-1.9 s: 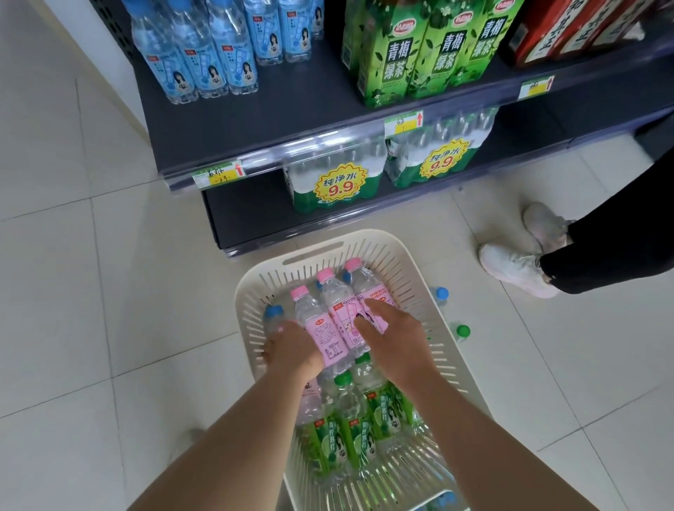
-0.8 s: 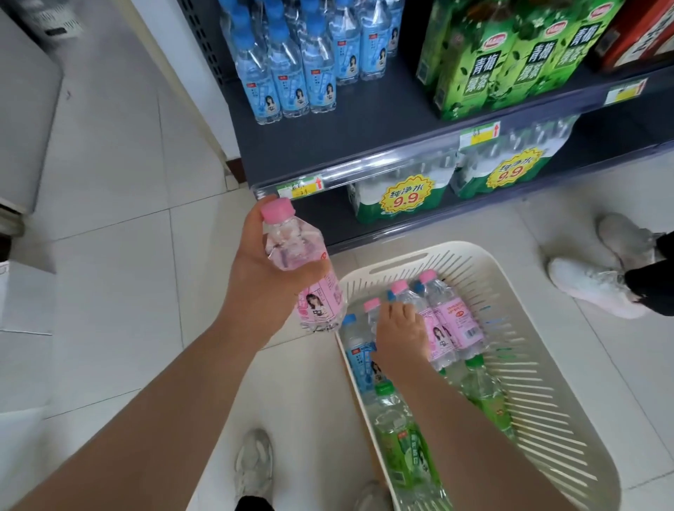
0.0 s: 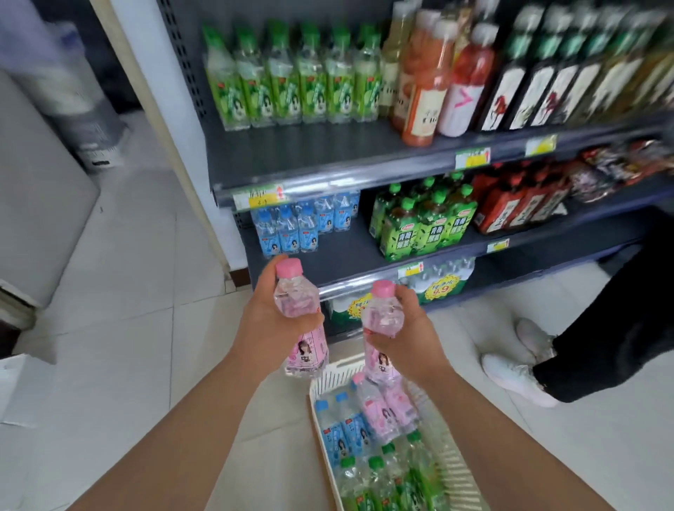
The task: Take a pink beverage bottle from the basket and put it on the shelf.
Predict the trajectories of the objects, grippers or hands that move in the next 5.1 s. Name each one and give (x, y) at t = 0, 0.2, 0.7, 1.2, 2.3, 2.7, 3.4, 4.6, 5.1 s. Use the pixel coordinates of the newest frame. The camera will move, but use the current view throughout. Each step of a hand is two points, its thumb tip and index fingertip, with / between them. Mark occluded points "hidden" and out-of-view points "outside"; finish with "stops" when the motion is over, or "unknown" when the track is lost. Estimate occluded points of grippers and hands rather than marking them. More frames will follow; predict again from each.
pink beverage bottle: (300, 319) (286, 263) outside outside outside outside outside stops
pink beverage bottle: (382, 333) (404, 265) outside hidden outside outside outside stops
pink beverage bottle: (376, 409) (376, 409) (376, 409) (376, 409) (376, 409) (376, 409) (376, 409) (378, 403) (362, 401)
pink beverage bottle: (401, 404) (401, 404) (401, 404) (401, 404) (401, 404) (401, 404) (401, 404) (397, 389) (389, 388)
left hand: (322, 320)/(301, 264) (320, 257)/(285, 186) outside outside outside outside outside (379, 382)/(349, 384) (372, 394)/(355, 373)
right hand: (369, 337)/(379, 296) (384, 276)/(401, 220) outside unknown

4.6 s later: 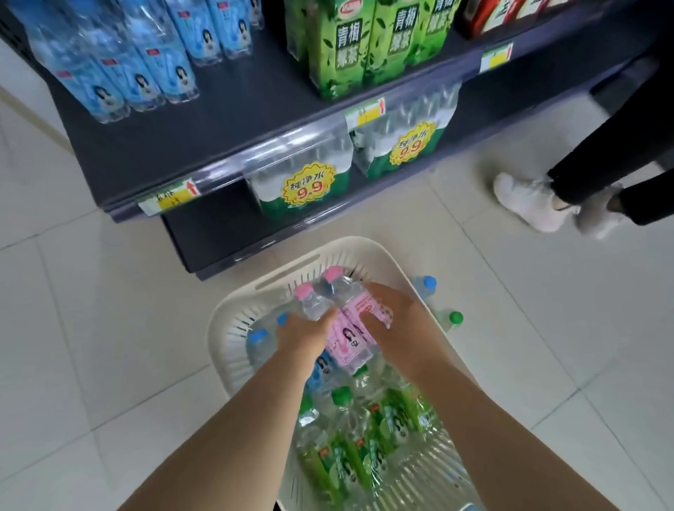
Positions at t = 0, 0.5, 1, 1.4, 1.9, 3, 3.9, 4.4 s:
pink beverage bottle: (335, 329) (307, 335) (288, 340) (284, 343) hidden hidden hidden hidden
pink beverage bottle: (360, 306) (347, 299) (330, 307) (397, 299) hidden hidden hidden hidden
left hand: (333, 300)/(292, 307) (322, 323)/(294, 295) (306, 322)/(280, 294) (308, 315)/(276, 270) unknown
right hand: (365, 310)/(365, 277) (343, 311)/(352, 273) (338, 321)/(346, 285) (361, 298)/(399, 245) unknown

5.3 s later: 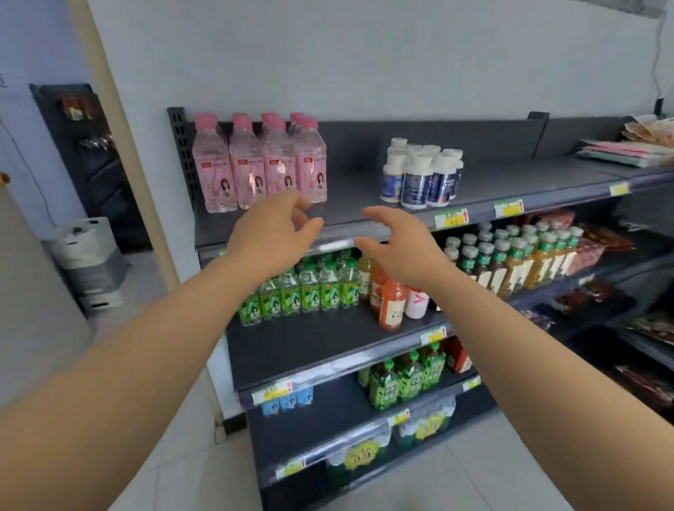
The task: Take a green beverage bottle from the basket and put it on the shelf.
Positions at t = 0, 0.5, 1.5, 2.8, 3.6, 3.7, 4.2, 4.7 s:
green beverage bottle: outside outside outside outside outside outside (307, 463) (250, 335)
green beverage bottle: outside outside outside outside outside outside (396, 449) (302, 333)
left hand: (322, 217)/(311, 204) (372, 471)/(362, 460) outside outside outside/(376, 457) (410, 506)/(372, 435) (321, 456)/(297, 415) (261, 340)/(250, 315)
right hand: (357, 236)/(363, 206) (432, 479)/(429, 442) outside outside outside/(464, 471) (451, 498)/(469, 443) (379, 422)/(394, 384) (298, 327)/(319, 304)

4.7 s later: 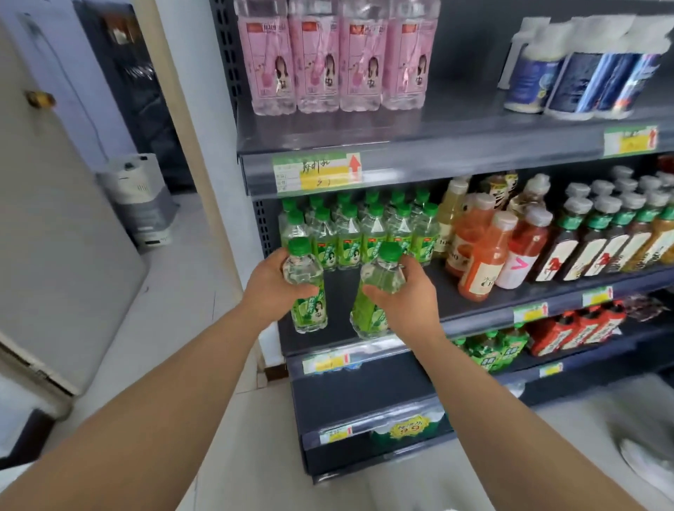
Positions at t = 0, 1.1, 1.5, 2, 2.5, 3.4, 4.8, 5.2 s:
green beverage bottle: (305, 286) (303, 266) (300, 262) (295, 259) stops
green beverage bottle: (378, 291) (331, 259) (328, 257) (336, 267) stops
green beverage bottle: outside outside outside outside outside outside outside (425, 510)
left hand: (317, 293)/(304, 261) (307, 273)/(292, 246) (311, 271)/(292, 243) (411, 482)/(390, 444) outside outside outside outside/(407, 462)
right hand: (369, 282)/(396, 254) (316, 259)/(338, 234) (332, 277)/(352, 241) (474, 508)/(482, 469) outside outside outside outside/(491, 492)

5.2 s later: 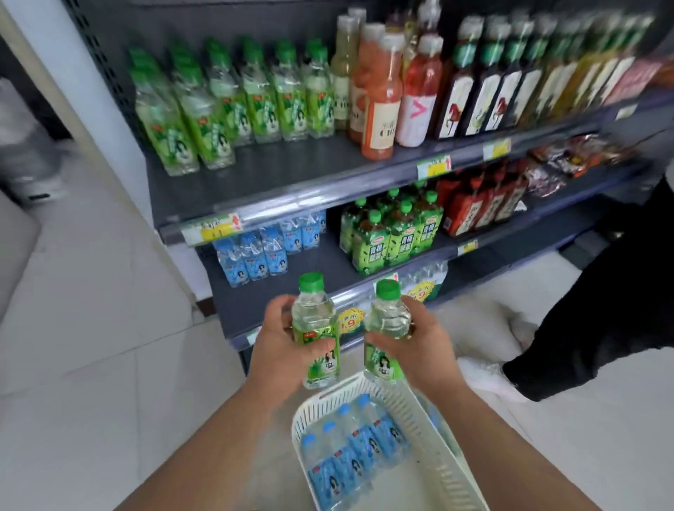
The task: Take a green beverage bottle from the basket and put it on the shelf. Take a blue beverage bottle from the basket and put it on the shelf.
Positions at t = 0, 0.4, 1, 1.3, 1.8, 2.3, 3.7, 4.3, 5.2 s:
green beverage bottle: (316, 331) (244, 162) (236, 78) (235, 95) (234, 93) (233, 92) hidden hidden hidden
green beverage bottle: (386, 332) (327, 163) (301, 75) (291, 83) (275, 87) (265, 92) hidden hidden hidden
blue beverage bottle: (321, 472) (321, 472) (321, 472) (321, 472) (321, 472) (321, 472) (321, 472) (329, 480) (336, 474)
left hand: (335, 345)/(302, 300) (263, 180)/(229, 133) (251, 91)/(226, 58) (251, 108)/(226, 74) (246, 105)/(224, 68) (247, 105)/(221, 64) (344, 446)/(313, 434) (326, 459)/(312, 454) (339, 455)/(319, 428)
right hand: (368, 337)/(386, 307) (312, 172)/(337, 137) (287, 79)/(321, 54) (278, 91)/(307, 65) (269, 102)/(292, 74) (278, 110)/(280, 72) (388, 436)/(385, 411) (373, 429)/(369, 408) (371, 441)/(365, 419)

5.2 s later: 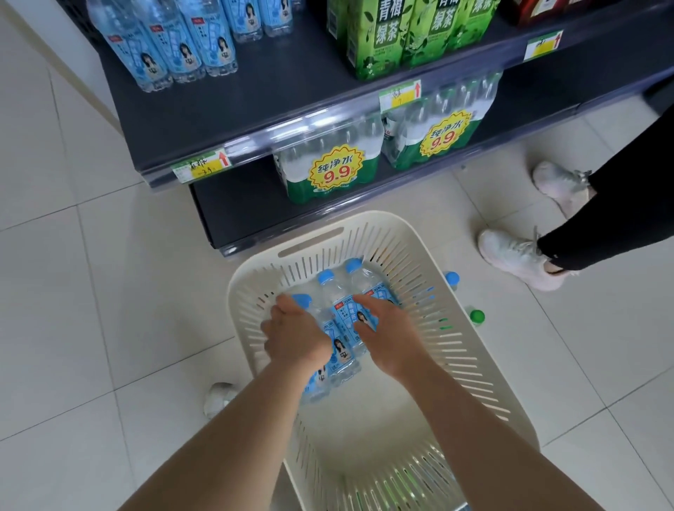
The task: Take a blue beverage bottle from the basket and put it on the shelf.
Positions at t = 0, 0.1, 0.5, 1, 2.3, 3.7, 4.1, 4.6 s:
blue beverage bottle: (309, 356) (304, 320) (293, 283) (282, 275) outside outside outside outside
blue beverage bottle: (336, 346) (336, 346) (316, 350) (306, 349) outside outside outside outside
left hand: (312, 335)/(286, 302) (309, 315)/(290, 272) (301, 296)/(304, 235) (293, 288)/(296, 227) (201, 22)/outside (249, 18)/outside outside (303, 83)/(282, 39)
right hand: (359, 320)/(352, 292) (357, 321)/(351, 294) (307, 332)/(315, 295) (315, 343)/(317, 321) (290, 9)/outside (268, 2)/outside (281, 19)/outside (363, 102)/(381, 46)

